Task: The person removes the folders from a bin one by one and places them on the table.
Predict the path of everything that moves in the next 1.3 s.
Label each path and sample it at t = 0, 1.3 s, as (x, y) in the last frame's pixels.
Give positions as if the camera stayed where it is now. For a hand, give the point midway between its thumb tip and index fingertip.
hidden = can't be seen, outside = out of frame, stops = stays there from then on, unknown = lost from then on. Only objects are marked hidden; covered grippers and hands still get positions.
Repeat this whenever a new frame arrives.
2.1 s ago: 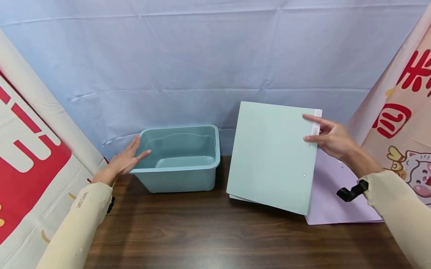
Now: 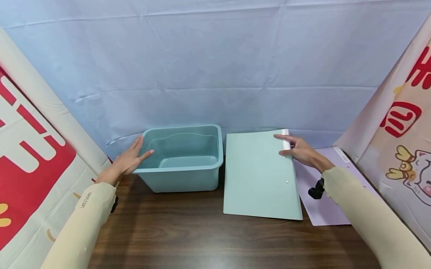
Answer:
light green folder: (261, 174) (260, 184)
right hand: (281, 145) (275, 155)

